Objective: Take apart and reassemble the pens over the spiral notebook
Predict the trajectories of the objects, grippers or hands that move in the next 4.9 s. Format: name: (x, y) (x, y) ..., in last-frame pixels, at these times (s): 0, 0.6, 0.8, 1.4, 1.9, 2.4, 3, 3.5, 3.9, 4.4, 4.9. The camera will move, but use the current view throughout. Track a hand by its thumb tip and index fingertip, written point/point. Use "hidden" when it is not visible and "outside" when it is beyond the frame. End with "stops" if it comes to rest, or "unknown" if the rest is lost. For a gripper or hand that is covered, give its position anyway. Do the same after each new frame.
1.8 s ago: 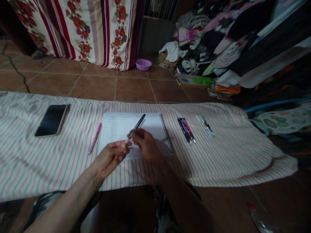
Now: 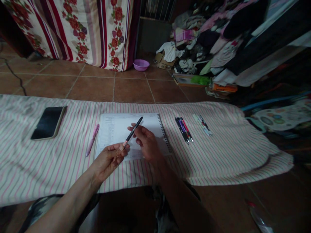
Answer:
black and rose-gold pen: (133, 131) (132, 131) (132, 132) (132, 131) (124, 146) (118, 147) (112, 155) (110, 156) (109, 158) (110, 157) (104, 162)
left hand: (126, 149)/(128, 147) (126, 150)/(127, 147) (126, 150)/(126, 147) (125, 149)/(125, 149) (122, 150)/(122, 155) (93, 140)/(114, 141) (92, 155)/(109, 151) (94, 156)/(110, 151) (91, 161)/(106, 155) (95, 163)/(108, 156) (102, 157)/(101, 168)
right hand: (134, 129)/(131, 126) (132, 131)/(129, 128) (128, 134)/(132, 135) (124, 136)/(127, 138) (126, 146)/(122, 142) (119, 152)/(114, 145) (115, 155)/(113, 152) (120, 154)/(110, 149) (119, 157)/(111, 157) (117, 156)/(112, 157) (105, 165)/(106, 163)

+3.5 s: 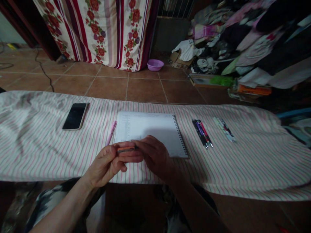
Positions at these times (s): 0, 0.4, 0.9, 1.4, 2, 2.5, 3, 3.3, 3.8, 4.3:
black and rose-gold pen: (132, 150) (131, 152) (130, 151) (123, 156) (123, 157) (123, 155) (123, 162) (125, 162) (126, 161) (126, 156)
left hand: (119, 148)/(132, 146) (117, 152)/(128, 149) (118, 155)/(128, 150) (122, 151)/(120, 160) (125, 158)/(119, 163) (117, 152)/(117, 153) (118, 162)/(117, 162) (121, 166)/(121, 165) (122, 163)/(121, 162) (122, 156)/(121, 156)
right hand: (140, 150)/(131, 144) (139, 152)/(132, 151) (136, 152)/(131, 152) (124, 159)/(124, 157) (125, 159)/(125, 159) (127, 157)/(127, 159) (128, 162)/(128, 166) (129, 164)/(129, 166) (130, 161)/(131, 165) (129, 157)/(128, 159)

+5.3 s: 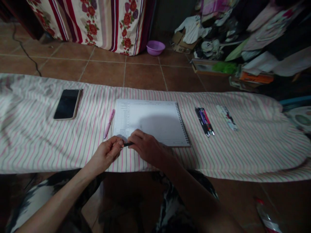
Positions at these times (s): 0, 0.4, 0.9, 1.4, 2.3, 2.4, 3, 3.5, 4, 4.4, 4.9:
black and rose-gold pen: (128, 144) (124, 140) (129, 133) (133, 135) (134, 135) (135, 134) (136, 132) (136, 133) (135, 134) (136, 132) (143, 123)
left hand: (123, 142)/(121, 148) (122, 139)/(119, 146) (118, 137)/(119, 141) (121, 140)/(124, 143) (123, 141)/(130, 140) (122, 140)/(131, 135) (123, 145)/(130, 132) (126, 145)/(133, 140) (126, 144)/(133, 139) (131, 142)/(134, 133) (147, 139)/(137, 126)
right hand: (130, 146)/(130, 144) (127, 143)/(121, 135) (139, 128)/(135, 134) (140, 127)/(137, 131) (141, 127)/(137, 128) (142, 126)/(138, 128) (146, 123)/(143, 124) (146, 123)/(143, 125) (144, 124)/(141, 125) (142, 128)/(136, 126) (137, 133)/(134, 125)

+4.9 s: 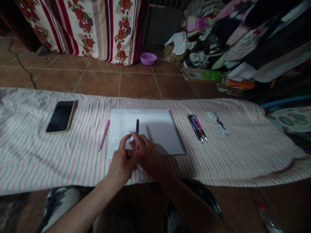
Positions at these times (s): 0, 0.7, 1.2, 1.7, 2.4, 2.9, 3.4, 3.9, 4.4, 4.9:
black and rose-gold pen: (137, 133) (135, 146) (133, 144) (133, 143) (133, 145) (127, 143) (120, 143) (108, 138) (110, 137) (113, 137)
left hand: (141, 149)/(132, 136) (129, 136)/(125, 149) (127, 136)/(123, 148) (130, 138)/(127, 149) (130, 137)/(127, 146) (124, 136)/(126, 137) (115, 133)/(116, 136) (102, 131)/(104, 134) (106, 132)/(107, 134) (109, 131)/(109, 134)
right hand: (132, 143)/(129, 135) (142, 153)/(127, 143) (150, 137)/(130, 142) (153, 138)/(132, 147) (151, 138)/(132, 148) (145, 136)/(128, 136) (137, 137)/(122, 143) (121, 151)/(124, 143) (125, 144)/(124, 145) (125, 145)/(126, 145)

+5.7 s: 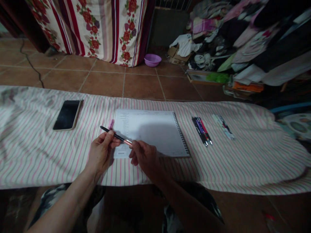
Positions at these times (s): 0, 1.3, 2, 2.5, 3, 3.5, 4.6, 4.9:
right hand: (133, 141)/(130, 152) (129, 146)/(131, 139) (132, 143)/(129, 146) (133, 141)/(130, 146) (132, 142)/(130, 148) (132, 145)/(133, 141) (130, 143)/(132, 143) (136, 138)/(129, 149)

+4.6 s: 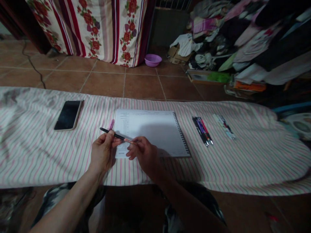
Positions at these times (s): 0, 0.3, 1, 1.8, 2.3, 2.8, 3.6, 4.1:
right hand: (130, 143)/(132, 143) (135, 138)/(129, 148) (134, 141)/(132, 139) (133, 144)/(131, 142) (134, 142)/(132, 140) (130, 145)/(127, 145) (135, 145)/(130, 145) (126, 150)/(125, 145)

